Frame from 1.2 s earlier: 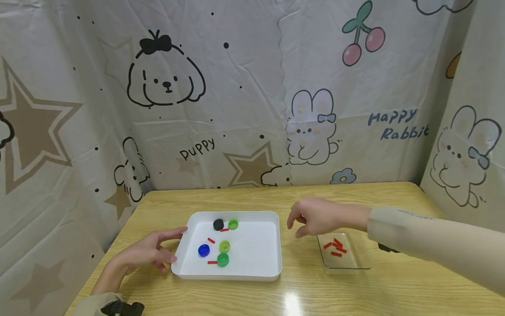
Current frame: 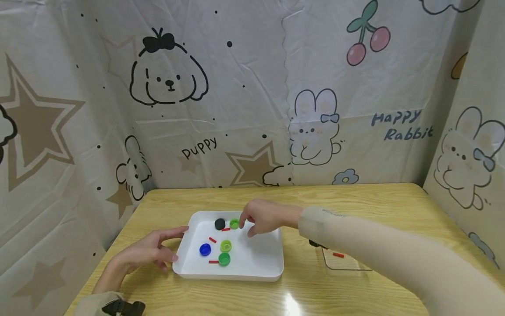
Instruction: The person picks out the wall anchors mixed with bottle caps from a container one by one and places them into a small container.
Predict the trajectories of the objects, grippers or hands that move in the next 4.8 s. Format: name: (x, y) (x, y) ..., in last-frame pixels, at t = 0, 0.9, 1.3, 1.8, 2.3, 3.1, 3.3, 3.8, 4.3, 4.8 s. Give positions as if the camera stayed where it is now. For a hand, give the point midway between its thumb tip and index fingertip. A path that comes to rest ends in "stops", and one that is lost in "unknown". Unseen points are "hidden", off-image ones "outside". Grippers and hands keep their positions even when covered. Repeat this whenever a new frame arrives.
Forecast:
right hand: (245, 230) (230, 228) (228, 230) (229, 229) (230, 234) stops

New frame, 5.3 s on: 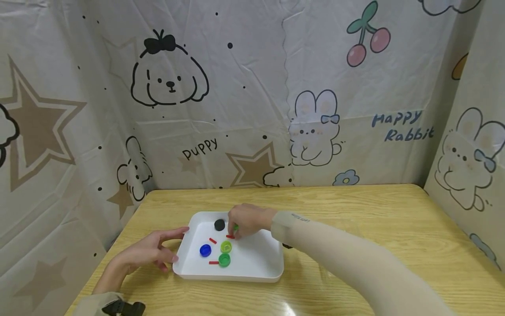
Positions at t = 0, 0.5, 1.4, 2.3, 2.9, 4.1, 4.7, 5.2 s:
red wall anchor: (230, 237) (230, 237) (231, 236) (232, 238) (235, 237) (249, 240) (274, 236) (299, 233)
right hand: (233, 236) (229, 235) (231, 235) (231, 236) (234, 235) (248, 239) (272, 236) (296, 233)

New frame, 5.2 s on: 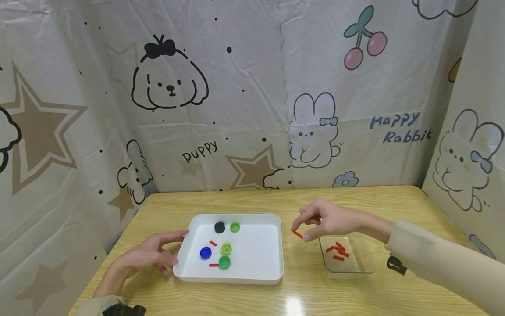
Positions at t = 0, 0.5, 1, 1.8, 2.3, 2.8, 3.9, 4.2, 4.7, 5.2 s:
red wall anchor: (298, 234) (325, 234) (336, 240) (340, 245) (330, 253) (330, 253) hidden hidden hidden hidden
right hand: (295, 235) (321, 235) (333, 240) (337, 244) (333, 238) (307, 232) (239, 248) (229, 252) (220, 261) (216, 263)

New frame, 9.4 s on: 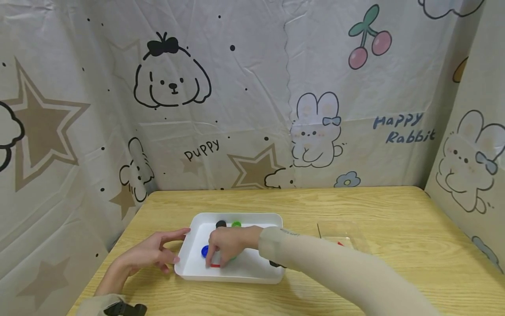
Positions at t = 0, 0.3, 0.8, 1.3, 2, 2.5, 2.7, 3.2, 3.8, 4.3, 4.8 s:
red wall anchor: (215, 265) (215, 265) (216, 266) (215, 261) (232, 253) (257, 239) (267, 238) (296, 235) (328, 236) (340, 242) (340, 245)
right hand: (215, 262) (215, 263) (216, 263) (216, 260) (233, 251) (256, 239) (266, 237) (294, 235) (324, 237) (336, 241) (337, 244)

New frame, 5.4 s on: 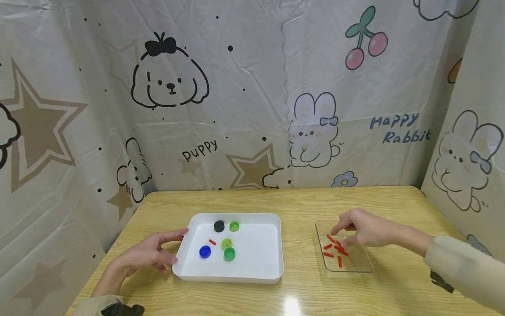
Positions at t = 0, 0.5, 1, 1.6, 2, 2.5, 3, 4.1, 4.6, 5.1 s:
right hand: (332, 239) (325, 233) (305, 232) (282, 233) (268, 231) (250, 230) (235, 233) (217, 230) (212, 235) (211, 237)

